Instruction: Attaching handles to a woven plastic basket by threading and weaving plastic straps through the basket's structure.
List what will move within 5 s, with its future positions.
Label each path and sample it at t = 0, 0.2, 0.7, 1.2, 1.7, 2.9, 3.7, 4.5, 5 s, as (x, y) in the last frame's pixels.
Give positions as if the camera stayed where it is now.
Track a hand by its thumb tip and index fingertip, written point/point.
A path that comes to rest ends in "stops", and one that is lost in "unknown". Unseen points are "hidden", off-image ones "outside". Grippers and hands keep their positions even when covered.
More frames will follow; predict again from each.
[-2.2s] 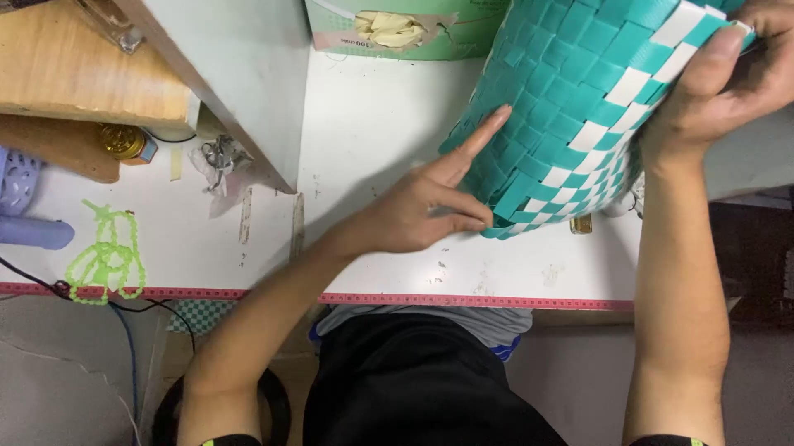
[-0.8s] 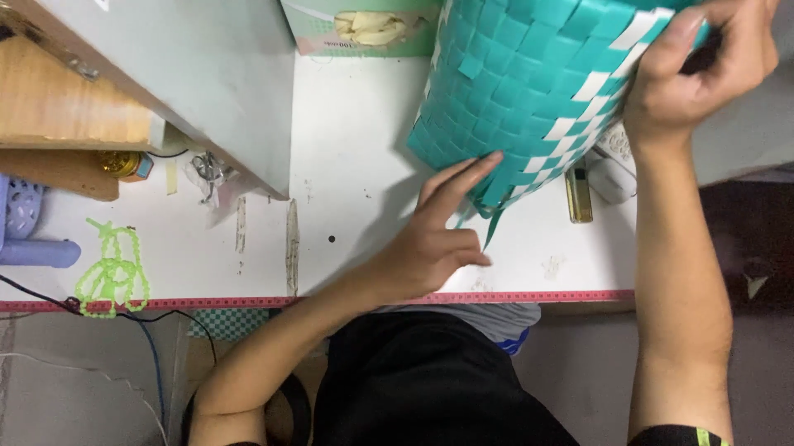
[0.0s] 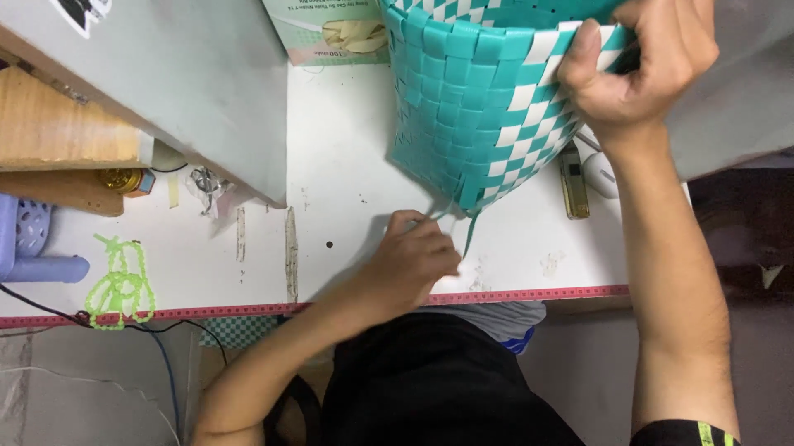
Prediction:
teal and white woven basket: (496, 87) (505, 90) (509, 75) (533, 62) (532, 73) (520, 70) (537, 79) (536, 82) (542, 84)
teal plastic strap: (470, 235) (463, 360) (620, 190) (641, 178) (583, 273) (564, 281) (616, 228) (638, 219) (597, 249)
left hand: (453, 268)/(443, 279) (426, 311)/(429, 320) (492, 229)/(509, 228) (558, 214)/(564, 199) (508, 141)/(501, 166) (484, 147)/(472, 171) (475, 95)/(499, 56) (475, 110)/outside (478, 109)/outside
right hand: (595, 22)/(620, 46) (617, 7)/(636, 38) outside/(662, 28) (492, 217)/(512, 172) (519, 203)/(509, 218) (486, 205)/(485, 208) (513, 178)/(506, 197) (516, 173)/(510, 183) (513, 191)/(509, 199)

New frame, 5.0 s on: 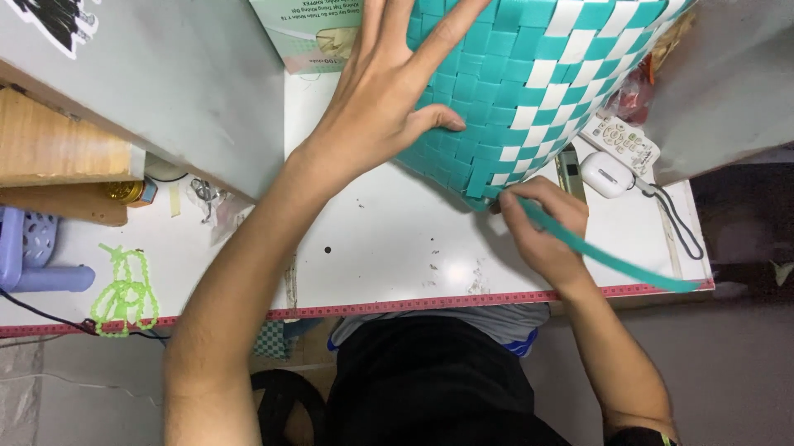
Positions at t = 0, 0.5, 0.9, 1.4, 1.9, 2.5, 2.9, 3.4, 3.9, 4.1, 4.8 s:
teal and white woven basket: (527, 87) (519, 89) (520, 87) (518, 84) (518, 90) (514, 91) (510, 92) (510, 88) (507, 86) (497, 81) (484, 77)
teal plastic strap: (589, 251) (616, 230) (595, 221) (573, 223) (429, 287) (408, 260) (411, 261) (449, 273) (452, 268) (440, 259) (425, 252)
left hand: (466, 113)/outside (474, 191)/(491, 175) (477, 152)/(510, 155) (366, 121)/(510, 141) (380, 130)/(511, 147) (467, 177)/(517, 150) (469, 176)/(516, 150) (460, 179)/(511, 151) (458, 171)/(515, 138) (457, 179)/(502, 129) (462, 169)/(488, 125)
right hand: (504, 194)/(500, 202) (520, 189)/(517, 196) (557, 204)/(553, 201) (653, 205)/(638, 225) (472, 247)/(458, 277) (462, 210)/(446, 243) (464, 207)/(448, 240) (496, 198)/(464, 231) (521, 172)/(522, 173) (514, 172)/(510, 167) (489, 178)/(478, 172)

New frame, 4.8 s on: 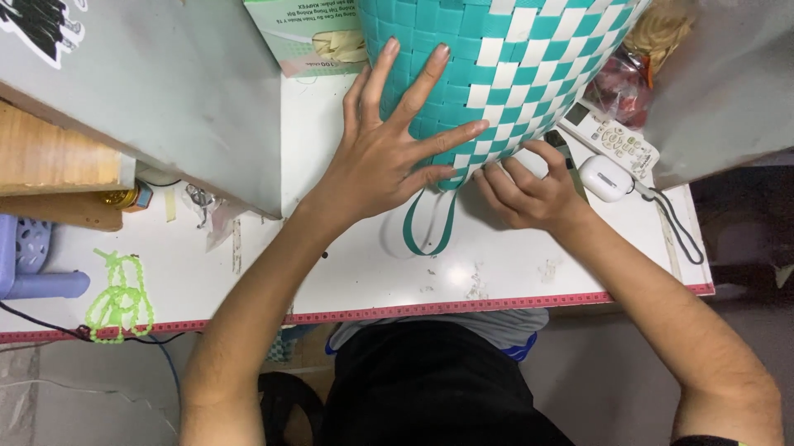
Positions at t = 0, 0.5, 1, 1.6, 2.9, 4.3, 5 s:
teal and white woven basket: (484, 74) (480, 73) (484, 73) (488, 73) (486, 67) (499, 69) (417, 125)
teal plastic strap: (424, 251) (415, 248) (410, 242) (430, 197) (419, 191) (435, 201) (508, 294)
left hand: (462, 168)/(488, 123) (453, 168)/(476, 121) (412, 215)/(405, 212) (412, 209)/(409, 222) (441, 177)/(450, 174) (469, 188)/(464, 186) (360, 137)/(336, 88)
right hand: (489, 176)/(478, 171) (480, 168)/(472, 167) (478, 176)/(468, 176) (483, 173)/(468, 176) (491, 161)/(476, 160) (515, 166)/(515, 169) (531, 185)/(540, 193)

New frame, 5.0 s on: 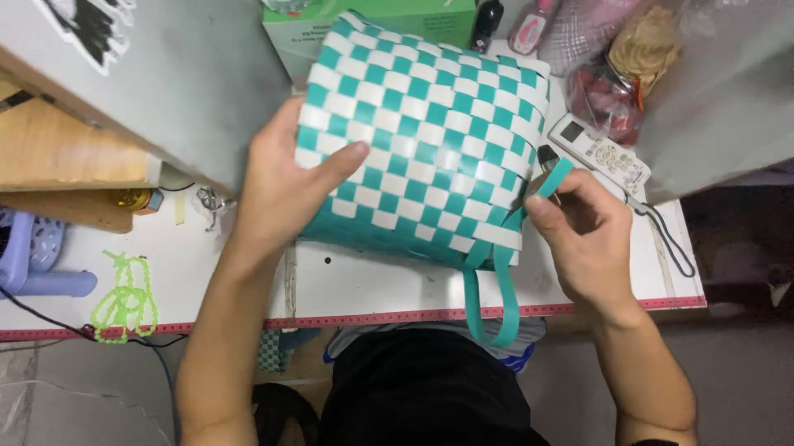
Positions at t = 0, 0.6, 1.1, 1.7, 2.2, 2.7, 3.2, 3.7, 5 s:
teal and white woven basket: (422, 142) (412, 177) (382, 150) (393, 133) (383, 133) (379, 137) (378, 137) (379, 151) (399, 181)
teal plastic strap: (506, 304) (572, 155) (480, 97) (504, 81) (482, 78) (490, 81) (478, 81) (553, 205) (506, 303)
left hand: (370, 152)/(347, 107) (368, 235)/(329, 190) (344, 194)/(293, 158) (499, 227)/(479, 144) (476, 200)/(459, 135) (477, 202)/(454, 130) (479, 208)/(453, 147) (476, 239)/(457, 188) (511, 202)/(482, 73)
right hand: (527, 200)/(537, 207) (631, 38)/(631, 41) (482, 164)/(493, 149) (482, 128)/(500, 128) (470, 121)/(489, 128) (471, 126)/(487, 131) (470, 139)/(479, 131) (560, 251)/(540, 242) (510, 249)/(523, 295)

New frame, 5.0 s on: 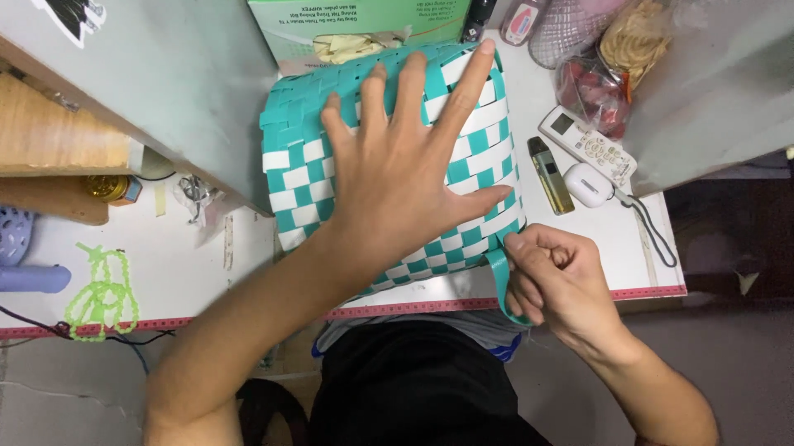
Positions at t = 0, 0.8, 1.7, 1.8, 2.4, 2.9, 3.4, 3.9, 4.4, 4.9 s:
teal plastic strap: (502, 291) (504, 288) (506, 133) (542, 128) (529, 257) (529, 256) (536, 248) (511, 241) (511, 251) (508, 251)
left hand: (506, 190)/(484, 53) (498, 218)/(497, 100) (499, 206)/(485, 131) (511, 203)/(497, 108) (506, 200)/(498, 91) (503, 199)/(497, 99) (497, 201)/(499, 107) (491, 192)/(497, 110) (500, 210)/(497, 113) (497, 217)/(495, 111)
right hand: (506, 237)/(519, 282) (493, 235)/(516, 275) (501, 209)/(554, 133) (534, 202)/(575, 141) (552, 277)/(557, 268) (512, 261)/(517, 248) (514, 248)/(515, 239) (520, 266)/(522, 233) (520, 275)/(516, 251) (514, 265)/(511, 239)

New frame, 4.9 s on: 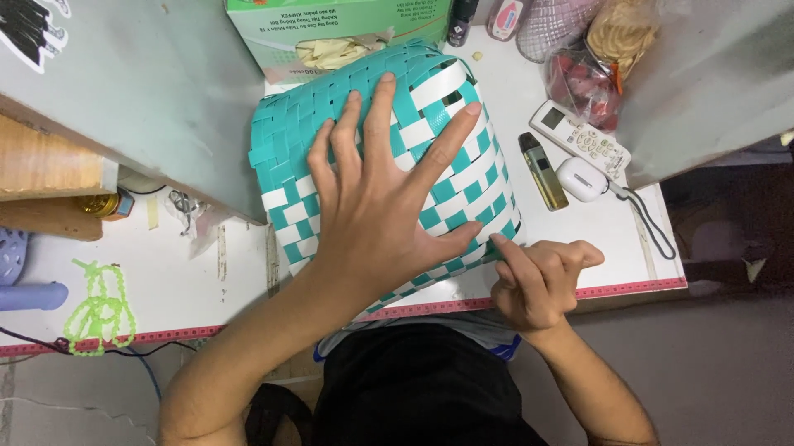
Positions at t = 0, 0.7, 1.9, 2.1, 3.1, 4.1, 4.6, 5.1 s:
teal and white woven basket: (387, 173) (380, 176) (376, 171) (375, 170) (366, 164) (360, 163) (360, 166) (353, 142)
teal plastic strap: (496, 251) (498, 254) (492, 250) (489, 245) (475, 239) (478, 240) (473, 245) (458, 234)
left hand: (483, 218)/(472, 112) (468, 187)/(470, 120) (466, 178)/(462, 111) (459, 172)/(459, 108) (452, 169)/(447, 109) (436, 151)/(435, 114) (438, 160)/(405, 75) (432, 160)/(411, 78)
right hand: (502, 266)/(499, 239) (489, 240)/(501, 238) (503, 261)/(502, 245) (496, 252)/(500, 239) (469, 236)/(477, 213) (490, 253)/(487, 240) (481, 260)/(483, 251) (467, 243)/(464, 231)

